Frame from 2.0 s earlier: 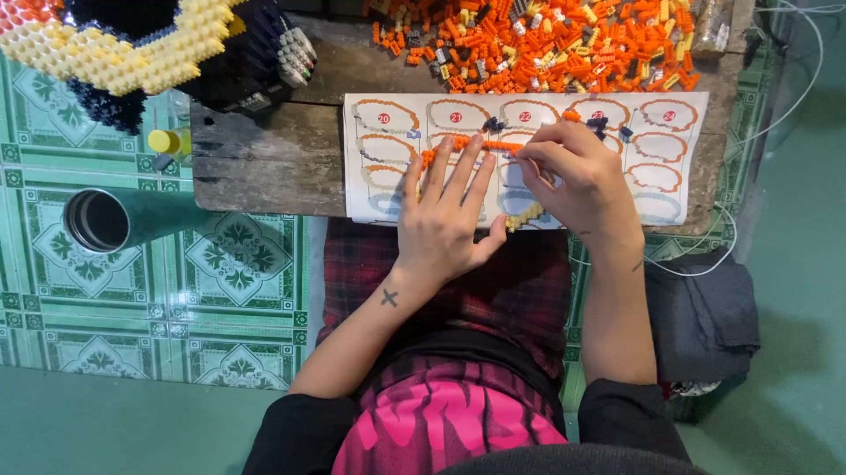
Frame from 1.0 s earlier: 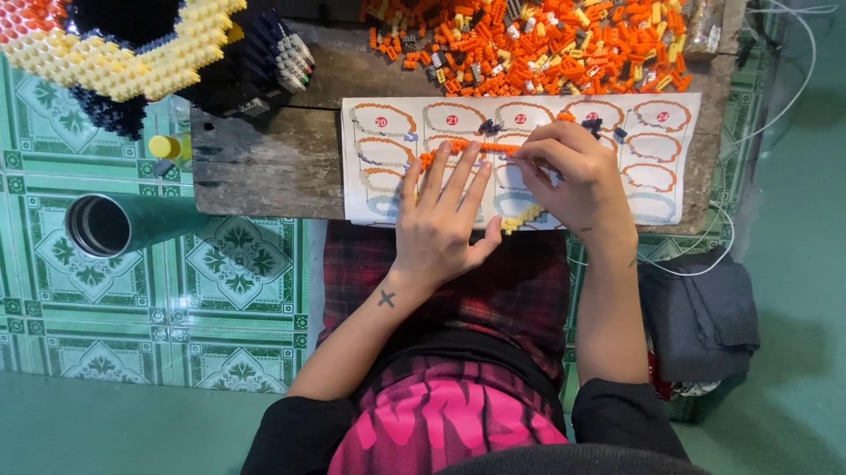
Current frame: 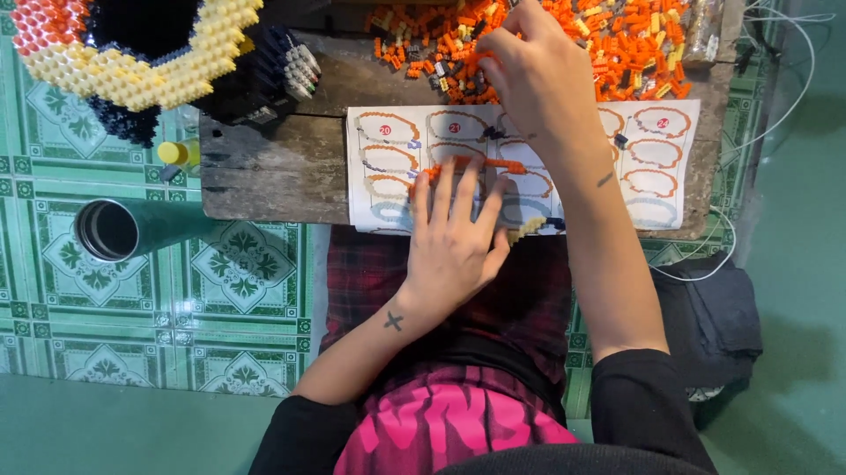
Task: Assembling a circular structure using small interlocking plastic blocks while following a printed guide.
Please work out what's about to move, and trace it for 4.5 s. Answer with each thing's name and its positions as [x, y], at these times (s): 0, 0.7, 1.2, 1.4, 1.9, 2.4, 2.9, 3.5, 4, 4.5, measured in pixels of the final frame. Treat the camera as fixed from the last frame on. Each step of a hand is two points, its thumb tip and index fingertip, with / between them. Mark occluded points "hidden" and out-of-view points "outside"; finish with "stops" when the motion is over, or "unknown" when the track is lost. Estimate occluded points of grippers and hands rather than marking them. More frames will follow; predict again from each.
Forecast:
small orange block: [481, 57] [539, 155] [528, 164] [526, 168] [523, 172] [523, 178] [521, 177] stops
left hand: [498, 228]/[503, 179] [526, 229]/[510, 169] stops
right hand: [486, 52]/[489, 51] [546, 162]/[547, 154] [533, 170]/[533, 158] [534, 173]/[534, 163] [529, 176]/[531, 169] [530, 181]/[526, 181] stops

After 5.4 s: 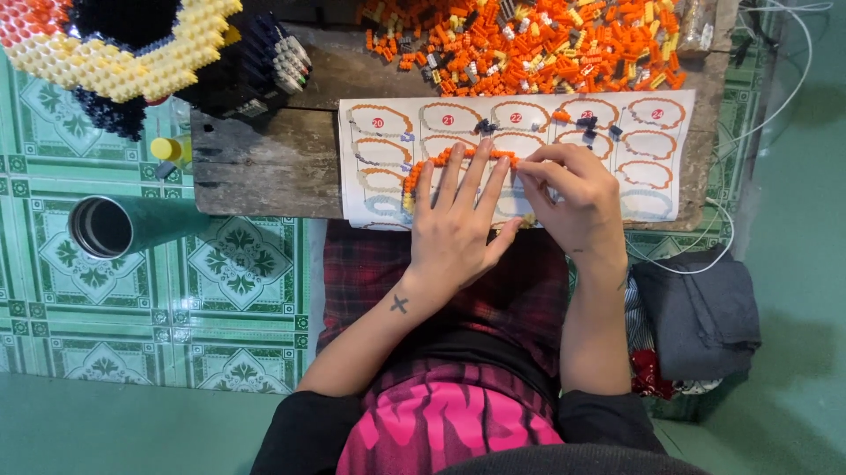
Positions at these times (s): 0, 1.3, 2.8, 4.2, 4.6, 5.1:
small orange block: [516, 164] [515, 163] [533, 171] [543, 160] [526, 165] [521, 164]
left hand: [521, 220]/[507, 159] [507, 226]/[511, 196] [524, 191]/[545, 176] [519, 237]/[515, 195] [521, 231]/[517, 188] [524, 229]/[519, 187]
right hand: [520, 171]/[519, 166] [520, 171]/[519, 167] [521, 182]/[528, 169] [545, 162]/[546, 156] [525, 172]/[527, 166] [523, 170]/[523, 169]

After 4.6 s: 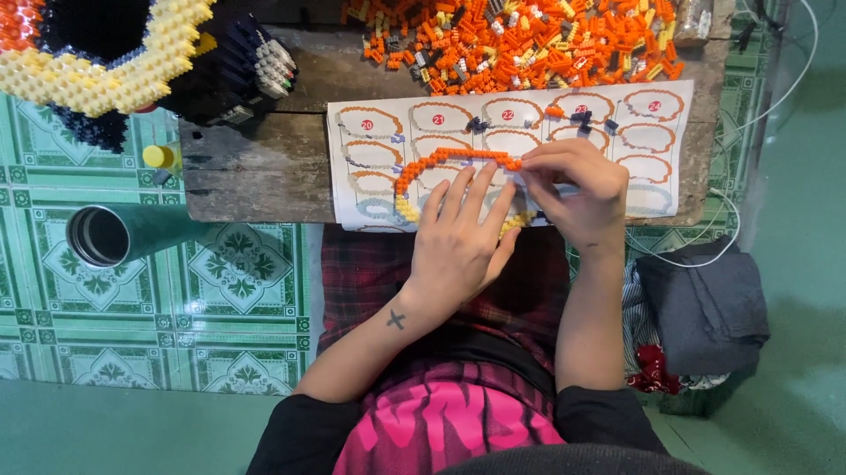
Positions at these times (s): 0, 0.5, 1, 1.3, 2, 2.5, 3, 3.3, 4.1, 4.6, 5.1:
left hand: [516, 230]/[511, 186] [520, 227]/[514, 184] [525, 232]/[519, 192] [524, 231]/[519, 191] [521, 226]/[507, 169] stops
right hand: [518, 170]/[520, 164] [517, 167]/[517, 166] [516, 165]/[519, 166] [521, 160]/[519, 160] [537, 163]/[533, 157] [526, 176]/[521, 173] stops

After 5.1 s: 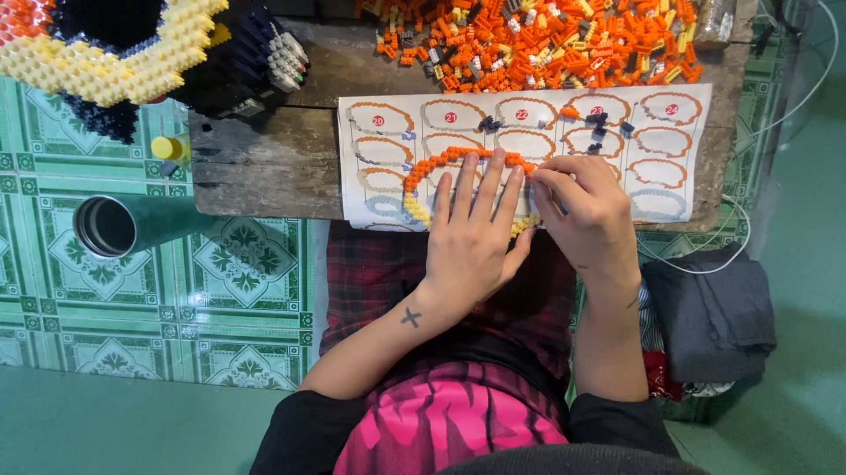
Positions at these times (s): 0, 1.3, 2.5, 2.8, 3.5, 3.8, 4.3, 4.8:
small orange block: hidden hidden [567, 168] [562, 167] [536, 171] stops
left hand: [530, 228]/[520, 169] [348, 32]/[357, 28] [506, 379]/[497, 385] [506, 303]/[505, 308] [537, 229]/[517, 170] stops
right hand: [539, 176]/[535, 177] [532, 171]/[539, 168] [571, 168]/[567, 161] [562, 169]/[562, 163] [538, 177]/[543, 166] stops

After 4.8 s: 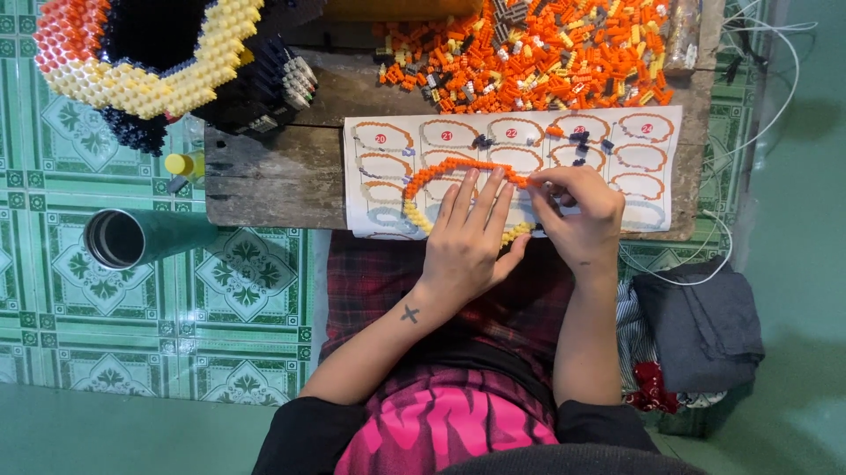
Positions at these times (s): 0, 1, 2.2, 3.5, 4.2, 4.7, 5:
left hand: [529, 234]/[509, 185] [529, 234]/[505, 180] [529, 234]/[508, 178] [528, 234]/[521, 183] [530, 223]/[520, 171] stops
right hand: [527, 186]/[533, 178] [528, 186]/[532, 177] [529, 186]/[532, 177] [539, 175]/[543, 169] [544, 177]/[542, 168] [546, 186]/[545, 180] [536, 193]/[537, 189]

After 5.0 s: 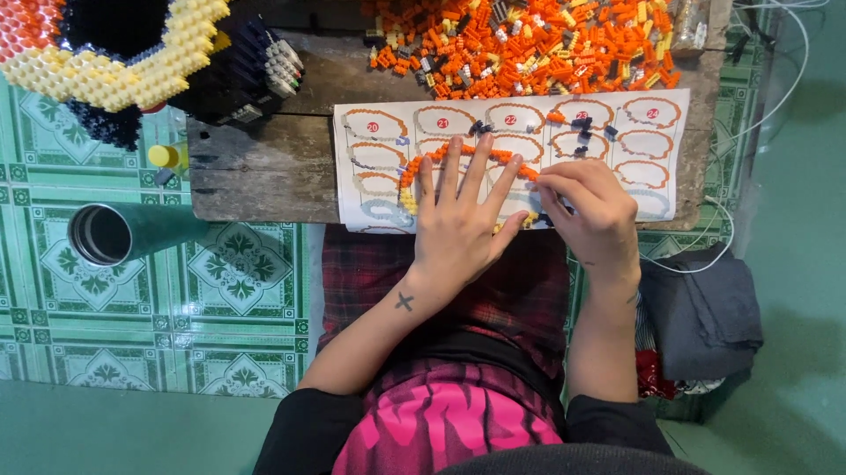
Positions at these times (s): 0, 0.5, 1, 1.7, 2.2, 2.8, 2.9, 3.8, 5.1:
left hand: [528, 214]/[521, 159] [528, 214]/[522, 158] [530, 214]/[521, 159] [529, 213]/[520, 158] [528, 214]/[522, 159] [529, 213]/[520, 158] [527, 213]/[521, 158] [368, 52]/[374, 23] [466, 183]/[473, 176]
right hand: [535, 182]/[536, 179] [534, 184]/[532, 178] [536, 182]/[535, 180] [537, 180]/[536, 177] [536, 182]/[534, 179] [536, 182]/[533, 178] [534, 182]/[533, 178] [544, 173]/[549, 162] [562, 135]/[563, 127]

